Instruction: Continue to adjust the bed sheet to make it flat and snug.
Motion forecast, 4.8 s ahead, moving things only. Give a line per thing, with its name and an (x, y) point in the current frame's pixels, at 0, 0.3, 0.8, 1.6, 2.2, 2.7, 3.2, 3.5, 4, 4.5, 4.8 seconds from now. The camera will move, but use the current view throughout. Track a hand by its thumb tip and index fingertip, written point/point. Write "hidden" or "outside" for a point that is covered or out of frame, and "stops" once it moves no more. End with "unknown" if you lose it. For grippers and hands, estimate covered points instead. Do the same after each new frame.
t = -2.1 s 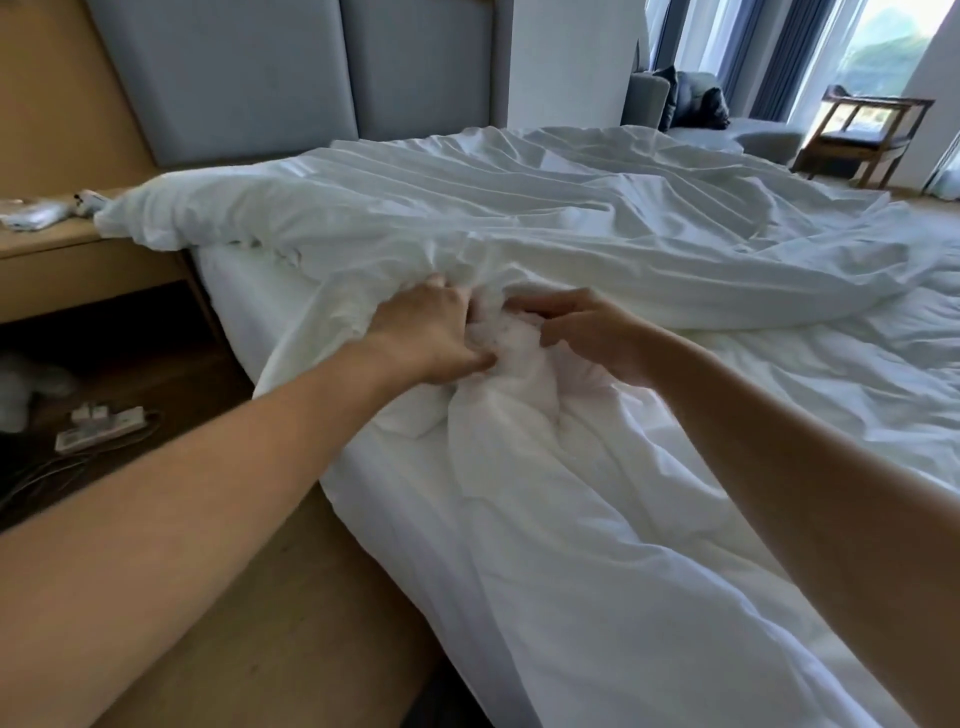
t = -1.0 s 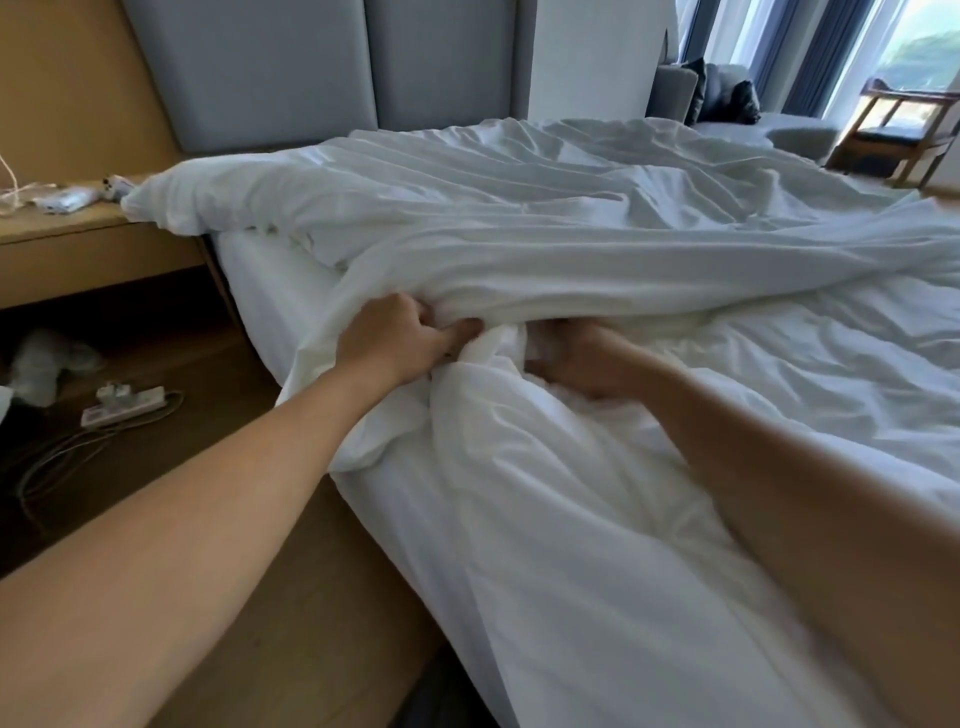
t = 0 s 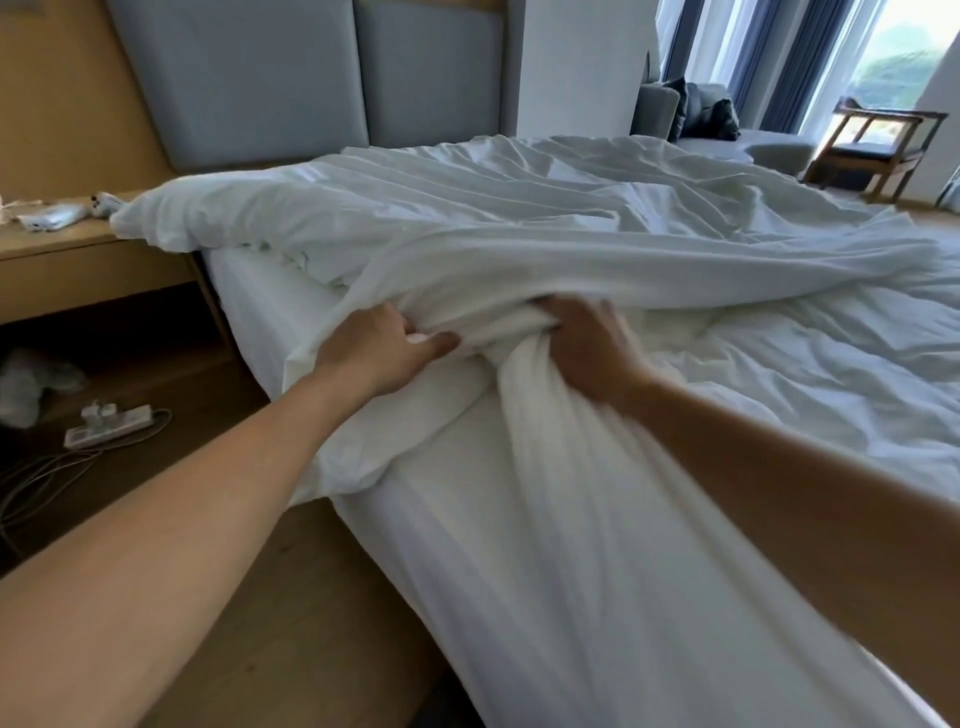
white duvet cover: (547, 237) (551, 239) (552, 236) (516, 220) (508, 225) (520, 232) (541, 241) (537, 242) (546, 236) (550, 236) (553, 242)
white quilted duvet: (780, 390) (778, 394) (745, 402) (646, 465) (636, 436) (652, 483) (690, 502) (771, 434) (800, 404) (785, 411) (792, 436)
left hand: (462, 333)/(407, 360) (441, 332)/(408, 359) (447, 329)/(407, 365) (434, 334)/(419, 356) (425, 372)/(399, 336) (430, 368)/(436, 362) (457, 383)/(451, 342) (460, 395)/(468, 345) (456, 398)/(472, 337) (469, 390)/(467, 391) (483, 391)/(478, 377)
right hand: (567, 331)/(536, 303) (530, 386)/(529, 387) (476, 360)/(472, 319) (490, 282)/(474, 286) (483, 311)/(461, 322) (486, 368)/(478, 356) (499, 363)/(506, 367) (542, 424)/(578, 370) (575, 394)/(583, 358) (532, 311)/(512, 315) (529, 413)/(537, 401)

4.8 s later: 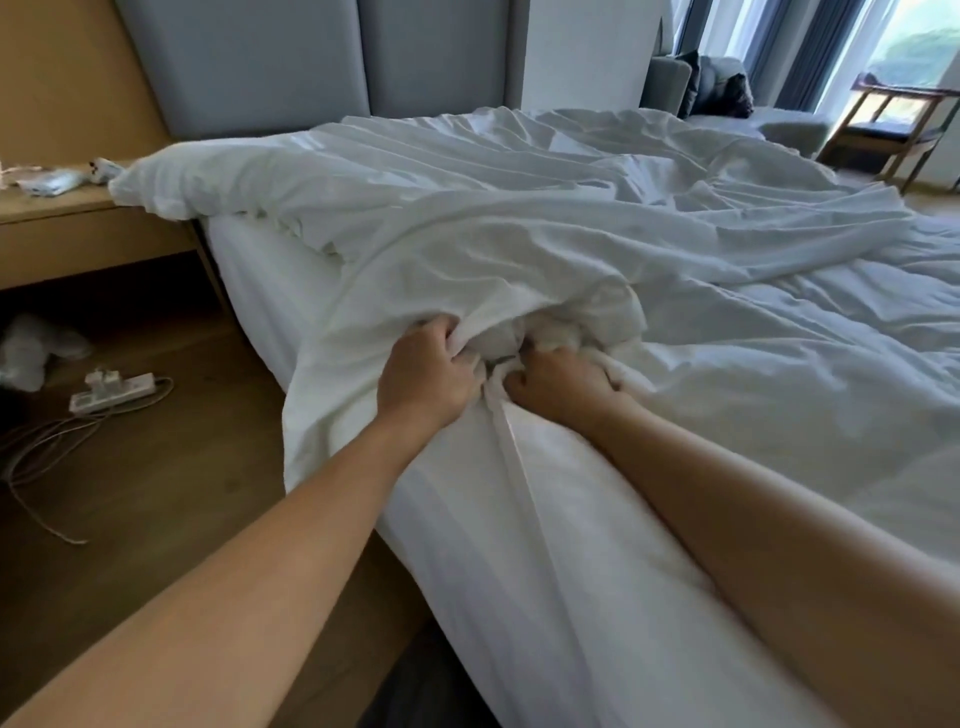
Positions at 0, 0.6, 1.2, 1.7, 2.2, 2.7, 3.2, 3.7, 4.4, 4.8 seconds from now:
white duvet cover: (537, 203) (534, 203) (489, 199) (413, 182) (393, 176) (401, 175) (374, 163) (351, 177) (376, 197) (400, 214)
white quilted duvet: (765, 398) (749, 384) (755, 369) stops
left hand: (466, 350)/(462, 337) (448, 332)/(417, 306) (452, 335)/(450, 329) (415, 345)/(451, 298) (374, 256)/(399, 236) (385, 290)/(409, 269) (307, 214)/(320, 215) (326, 276)/(343, 285) (309, 296)/(321, 301) (405, 321)/(447, 322)
right hand: (513, 375)/(522, 365) (482, 391)/(460, 333) (592, 396)/(598, 404) (465, 344)/(520, 274) (544, 373)/(563, 365) (395, 325)/(461, 272) (340, 297)/(427, 244) (348, 316)/(409, 331) (448, 404)/(548, 382) (532, 399)/(569, 376)

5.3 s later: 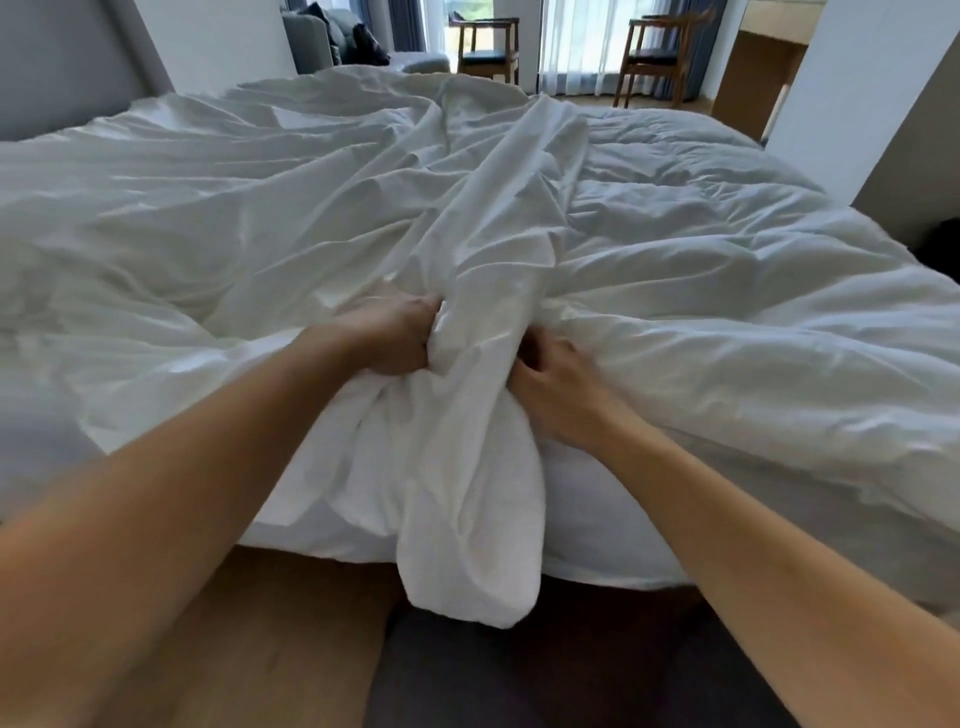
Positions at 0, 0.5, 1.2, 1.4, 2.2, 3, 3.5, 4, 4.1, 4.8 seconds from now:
white duvet cover: (322, 237) (318, 230) (340, 224) (346, 215) (411, 210) (429, 204) (426, 204) (412, 191) (424, 191) (523, 214)
white quilted duvet: (735, 285) (746, 293) (766, 290) (768, 285) (793, 277) (787, 260) (794, 279) (807, 268) (805, 261) (883, 259)
left hand: (441, 361)/(442, 324) (406, 357)/(449, 293) (380, 319)/(384, 286) (344, 308)/(363, 277) (537, 302)/(544, 266) (436, 328)/(442, 303) (596, 304)/(605, 283) (515, 260)/(547, 245) (516, 261)/(548, 241) (641, 318)/(650, 317)
right hand: (487, 350)/(500, 359) (459, 357)/(449, 342) (472, 331)/(471, 303) (528, 304)/(520, 310) (645, 303)/(635, 334) (644, 297)/(644, 328) (640, 320)/(650, 338) (636, 277)/(657, 318) (637, 276)/(667, 311) (667, 334)/(678, 334)

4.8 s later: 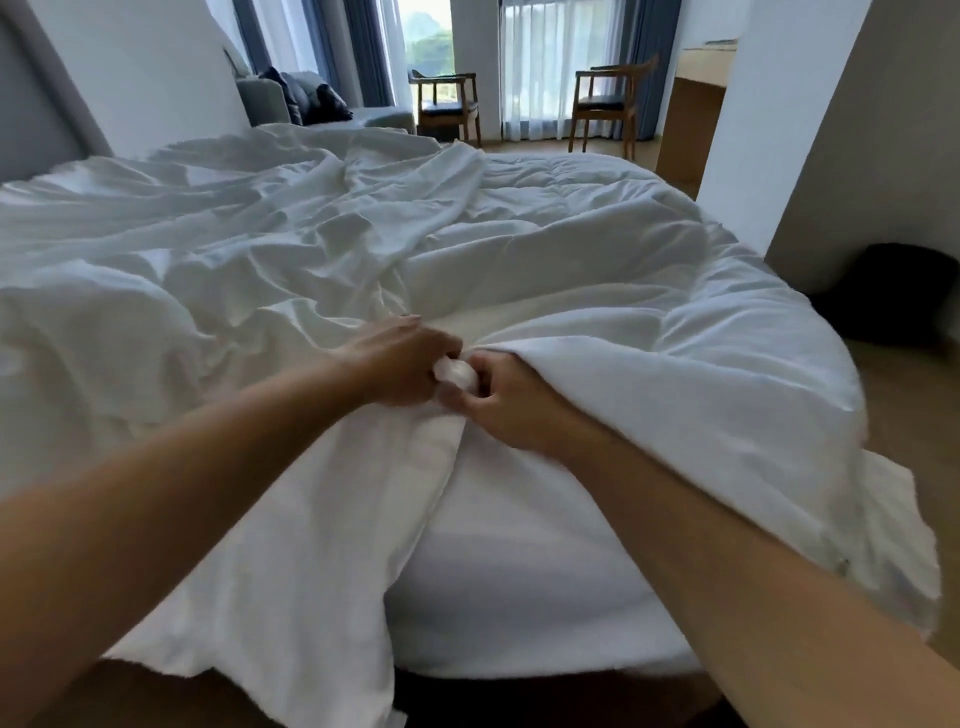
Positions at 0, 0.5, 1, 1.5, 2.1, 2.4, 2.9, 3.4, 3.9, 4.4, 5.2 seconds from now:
white duvet cover: (255, 278) (232, 276) (207, 277) (237, 264) (218, 252) (247, 171) (192, 180) (231, 176) (250, 169) (236, 165) (220, 181)
white quilted duvet: (653, 308) (659, 292) (622, 296) (637, 295) (609, 294) (495, 223) (533, 241) (529, 265) (528, 240) (534, 241) (543, 262)
left hand: (438, 376)/(442, 375) (401, 412)/(427, 373) (349, 460)/(324, 409) (349, 424)/(354, 433) (343, 363)/(358, 376) (290, 286)/(302, 295) (303, 286)/(306, 303) (316, 253)/(322, 274) (323, 251)/(335, 279) (348, 252)/(350, 292) (305, 289)/(321, 292)
right hand: (443, 395)/(453, 395) (524, 469)/(485, 403) (450, 434)/(405, 403) (469, 402)/(427, 348) (369, 391)/(359, 307) (317, 324)/(322, 320) (365, 321)/(369, 292) (362, 300)/(361, 286) (346, 299)/(344, 279) (346, 239)/(352, 326) (372, 311)/(368, 284)

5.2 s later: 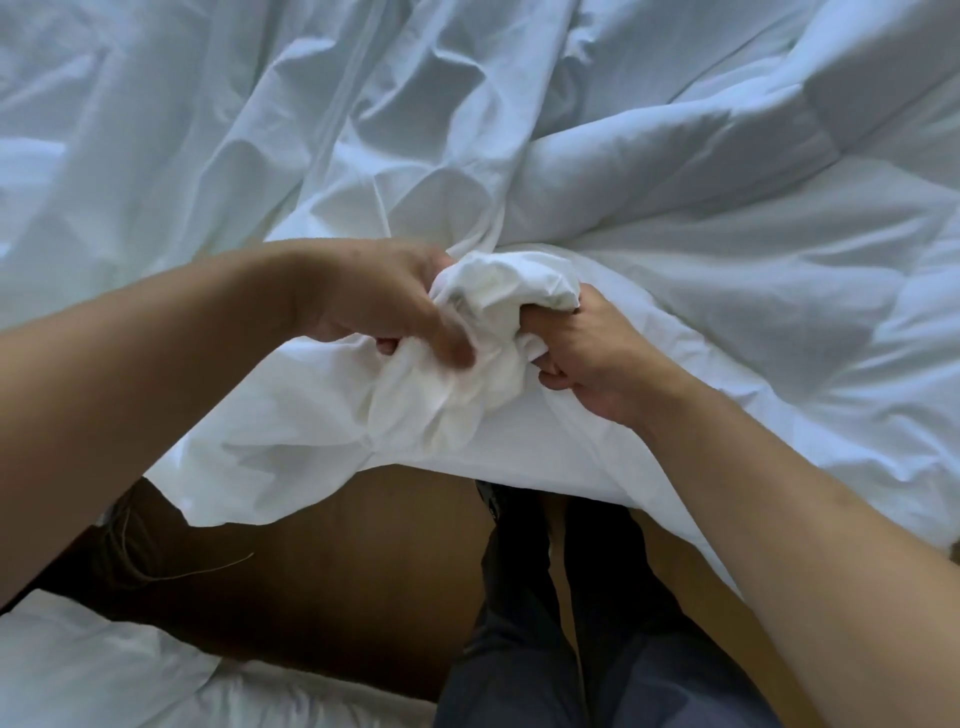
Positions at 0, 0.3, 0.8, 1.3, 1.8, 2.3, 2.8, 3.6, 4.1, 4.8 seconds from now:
white duvet cover: (270, 150) (261, 165) (251, 181) (224, 182) (241, 177) (247, 182) (258, 182) (261, 173) (275, 188) (304, 206)
white quilted duvet: (758, 203) (753, 208) (751, 210) (764, 224) (764, 224) (764, 224) (764, 224) (764, 224) (764, 224) (796, 218)
left hand: (458, 371)/(468, 350) (472, 306)/(471, 305) (458, 298)/(452, 301) (431, 284)/(418, 298) (452, 375)/(393, 308) (474, 316)/(493, 320) (510, 325)/(511, 310) (471, 335)/(385, 305) (496, 372)/(564, 299) (603, 386)/(591, 295)
right hand: (517, 327)/(519, 322) (473, 354)/(492, 334) (479, 336)/(482, 306) (472, 359)/(462, 325) (502, 325)/(510, 353) (491, 349)/(491, 352) (532, 358)/(538, 356) (509, 357)/(509, 378) (543, 418)/(549, 411) (781, 417)/(852, 394)

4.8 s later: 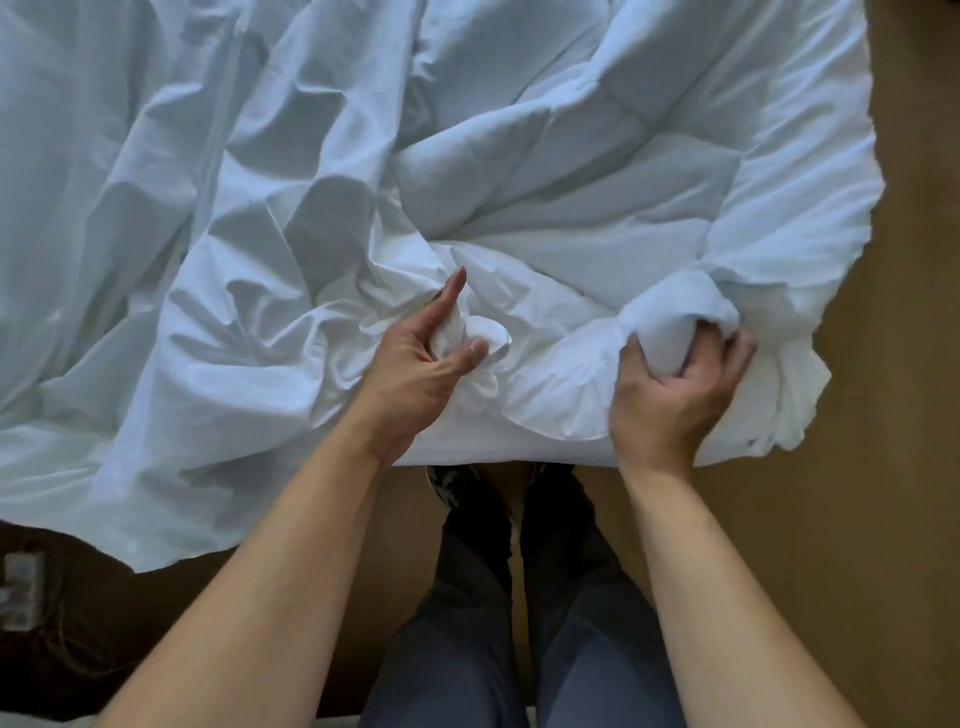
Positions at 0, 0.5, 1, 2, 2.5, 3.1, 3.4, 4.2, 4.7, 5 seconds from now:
white duvet cover: (187, 225) (194, 229) (223, 227) (213, 221) (218, 217) (216, 219) (207, 220) (222, 262) (214, 352) (245, 371)
white quilted duvet: (630, 188) (638, 152) (629, 136) (610, 128) (612, 134) (608, 130) (601, 131) (667, 53) stops
left hand: (487, 342)/(466, 269) (480, 330)/(447, 256) (488, 311)/(445, 246) (441, 341)/(402, 289) (458, 344)/(448, 342) (454, 348)/(436, 328) (441, 375)/(434, 326) (465, 397)/(456, 353) (496, 426)/(468, 442) (503, 414)/(464, 442)
right hand: (632, 340)/(677, 311) (560, 294)/(572, 233) (509, 295)/(539, 322) (484, 293)/(494, 306) (471, 306)/(501, 317) (470, 321)/(474, 330) (469, 341)/(472, 323) (582, 295)/(593, 298) (529, 396)/(505, 381) (596, 365)/(594, 372)

